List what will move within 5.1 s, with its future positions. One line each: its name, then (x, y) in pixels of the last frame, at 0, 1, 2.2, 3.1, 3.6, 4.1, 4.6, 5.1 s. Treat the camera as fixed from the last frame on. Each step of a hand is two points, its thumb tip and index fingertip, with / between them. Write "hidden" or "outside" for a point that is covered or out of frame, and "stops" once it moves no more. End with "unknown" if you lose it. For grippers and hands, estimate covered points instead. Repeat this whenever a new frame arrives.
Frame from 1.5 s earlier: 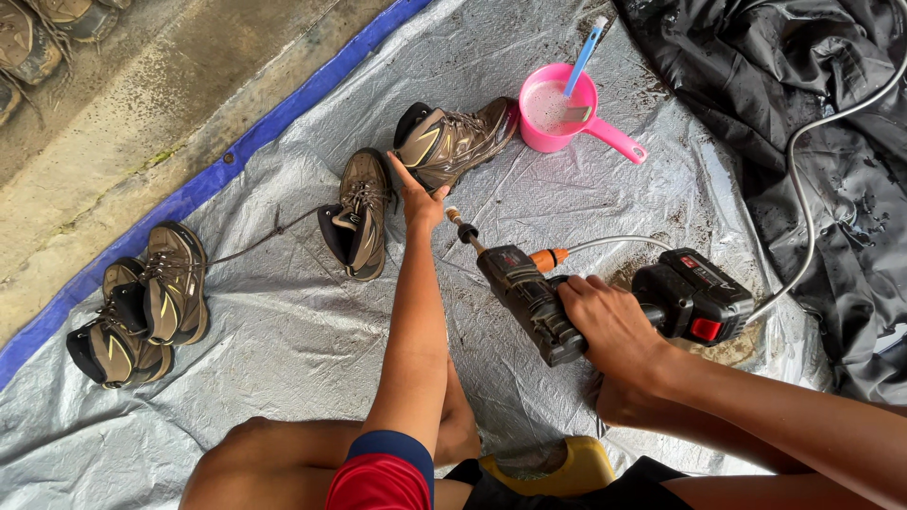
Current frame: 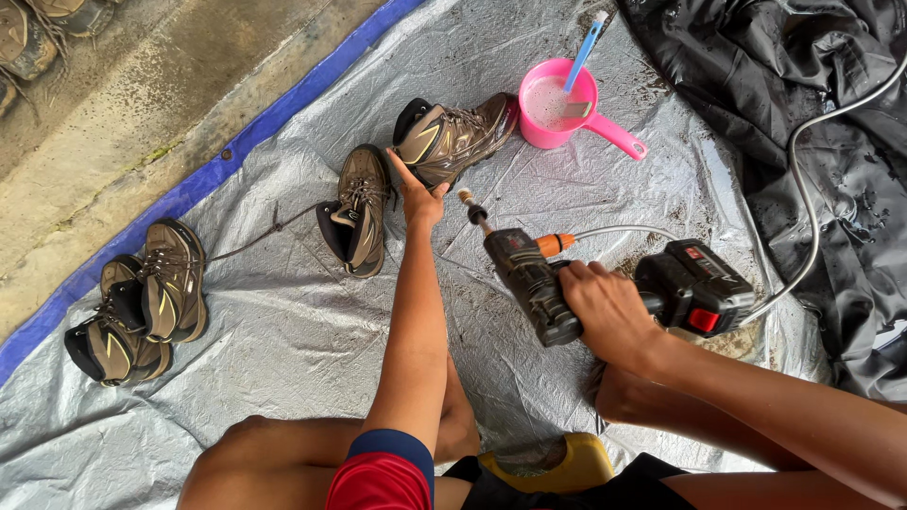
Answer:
black cordless pressure washer gun with hose: (546, 285) (568, 251) (570, 261) (552, 269) (562, 250) (559, 257) (568, 258) (549, 253)
left hand: (444, 183)/(388, 152) (443, 186)/(385, 154) (443, 181)/(388, 149) (436, 183)/(437, 142) (425, 194)/(436, 154) (455, 221)/(437, 158) (455, 228)/(431, 153) (451, 232)/(433, 154)
right hand: (589, 310)/(571, 294) (613, 281)/(598, 261) (610, 278)/(599, 271) (602, 297)/(578, 283) (600, 284)/(586, 263) (597, 289)/(585, 269) (611, 291)/(596, 269) (594, 286)/(576, 265)

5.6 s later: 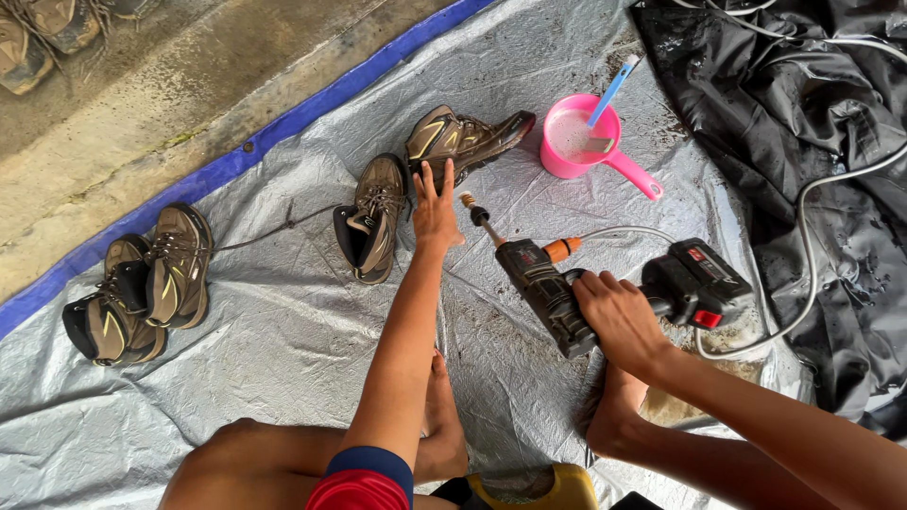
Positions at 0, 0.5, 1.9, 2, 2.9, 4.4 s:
brown hiking boot: (463, 142) (466, 143) (471, 148) (471, 149) (489, 161) (473, 174)
black cordless pressure washer gun with hose: (560, 295) (582, 291) (566, 296) (574, 292) (574, 296) (571, 306)
left hand: (457, 241)/(447, 161) (453, 242)/(451, 164) (457, 251)/(458, 172) (458, 253)/(457, 173) (472, 275)/(473, 216) (462, 233)/(465, 220)
right hand: (597, 311)/(584, 301) (618, 310)/(605, 297) (613, 331)/(593, 306) (620, 328)/(600, 303) (625, 334)/(603, 308) (620, 344)/(598, 313)

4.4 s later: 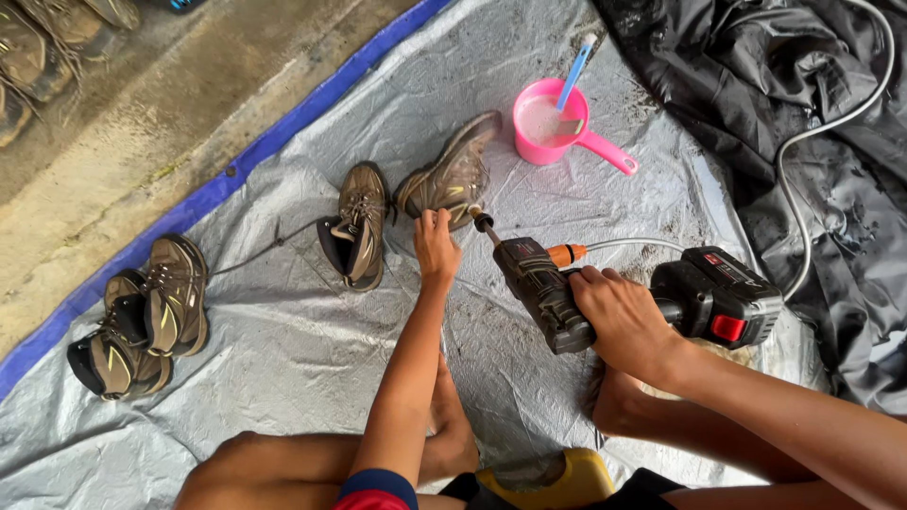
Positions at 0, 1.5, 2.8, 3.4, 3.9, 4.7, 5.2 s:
black cordless pressure washer gun with hose: (556, 292) (571, 268) (504, 296) (517, 289) (516, 294) (486, 294) (513, 287)
left hand: (448, 234)/(449, 221) (454, 230)/(419, 183) (456, 236)/(436, 204) (453, 233)/(435, 203) (452, 234)/(434, 205) (443, 224)/(440, 194) (448, 255)/(438, 203)
right hand: (607, 324)/(583, 296) (620, 311)/(600, 278) (539, 315)/(524, 299) (545, 315)/(533, 298) (546, 321)/(534, 300) (511, 335)/(506, 321) (547, 313)/(536, 299)

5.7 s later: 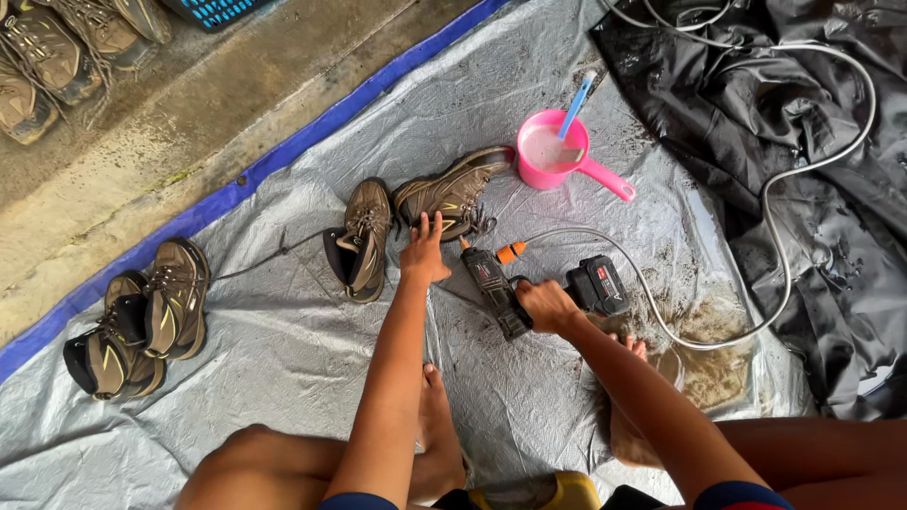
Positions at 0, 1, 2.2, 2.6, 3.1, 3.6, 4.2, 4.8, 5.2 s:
brown hiking boot: (452, 194) (448, 195) (462, 188) (474, 186) (471, 192) stops
black cordless pressure washer gun with hose: (505, 292) (493, 295) (502, 306) (512, 301) (518, 300) (530, 314) (531, 314) (525, 312) (531, 303)
left hand: (449, 275)/(439, 213) (449, 282)/(435, 217) (479, 243)/(466, 221) (488, 239)/(468, 192) (456, 252)/(463, 209) (447, 260)/(457, 200) (453, 271)/(459, 201) stops
right hand: (535, 313)/(525, 302) (519, 322)/(510, 309) (523, 335)/(519, 323) (537, 332)/(530, 319) (544, 330)/(537, 316) (562, 336)/(551, 323) (565, 337)/(552, 323) (556, 333)/(546, 321) (561, 322)/(554, 312)

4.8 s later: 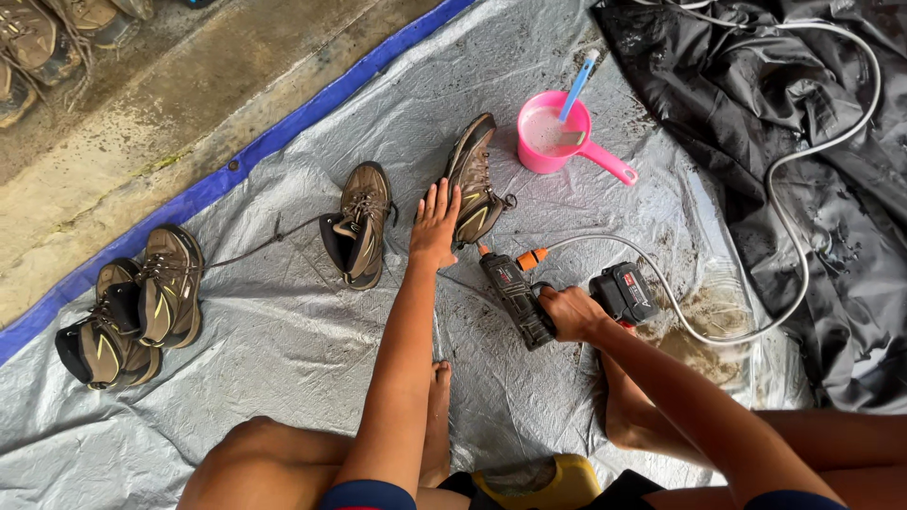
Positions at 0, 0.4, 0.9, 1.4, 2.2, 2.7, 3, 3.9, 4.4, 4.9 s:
brown hiking boot: (473, 180) (474, 181) (470, 181) (474, 180) (474, 179) (475, 178) (474, 174) (472, 175) (464, 174) (482, 137)
black cordless pressure washer gun with hose: (524, 299) (530, 289) (526, 292) (524, 295) (525, 290) (524, 305) (523, 308) (552, 318) (527, 298) (526, 272)
left hand: (453, 260)/(457, 187) (454, 261)/(458, 187) (457, 258)/(456, 185) (462, 258)/(457, 185) (459, 256)/(459, 186) (460, 252)/(459, 184) (458, 245)/(458, 182) (459, 244)/(458, 183) (507, 216)/(480, 180) (462, 163)/(465, 143)
right hand: (555, 320)/(545, 308) (561, 308)/(553, 298) (555, 315)/(547, 303) (558, 321)/(548, 308) (557, 316)/(547, 304) (562, 337)/(550, 324) (559, 343)/(548, 331) (593, 339)/(582, 328) (554, 324)/(548, 313) (556, 310)/(551, 294)

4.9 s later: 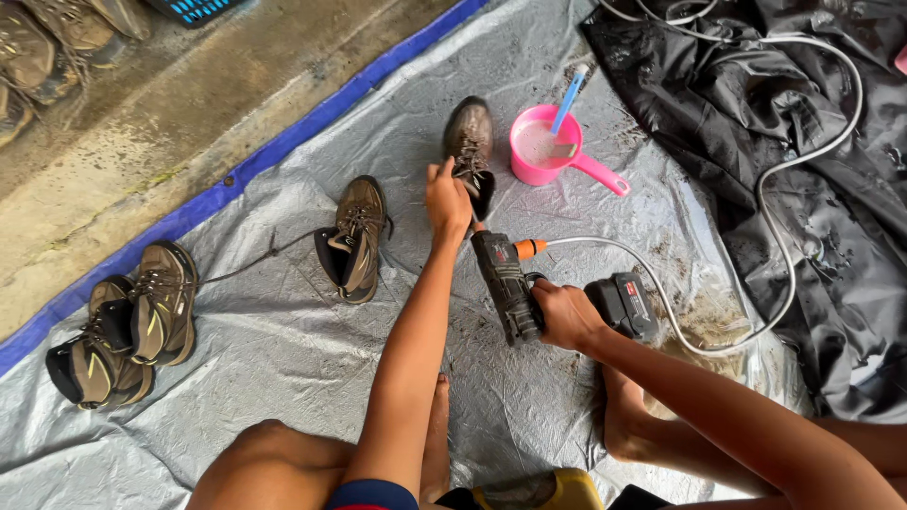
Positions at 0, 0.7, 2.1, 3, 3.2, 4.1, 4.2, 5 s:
brown hiking boot: (469, 153) (463, 173) (452, 208) stops
black cordless pressure washer gun with hose: (514, 286) (496, 280) (501, 318) (518, 323) (510, 324) (521, 326) (517, 329) (529, 324)
left hand: (450, 178)/(453, 158) (467, 195)/(483, 150) (467, 243)/(464, 215) (468, 250)/(471, 194) (470, 249)/(473, 191) (478, 250)/(439, 187) (481, 248)/(442, 185) (474, 243)/(439, 188)
right hand: (545, 324)/(539, 308) (527, 318)/(516, 304) (523, 341)/(521, 337) (538, 351)/(536, 342) (527, 352)/(528, 345) (536, 352)/(539, 344) (536, 359)/(537, 351) (548, 351)/(548, 342)

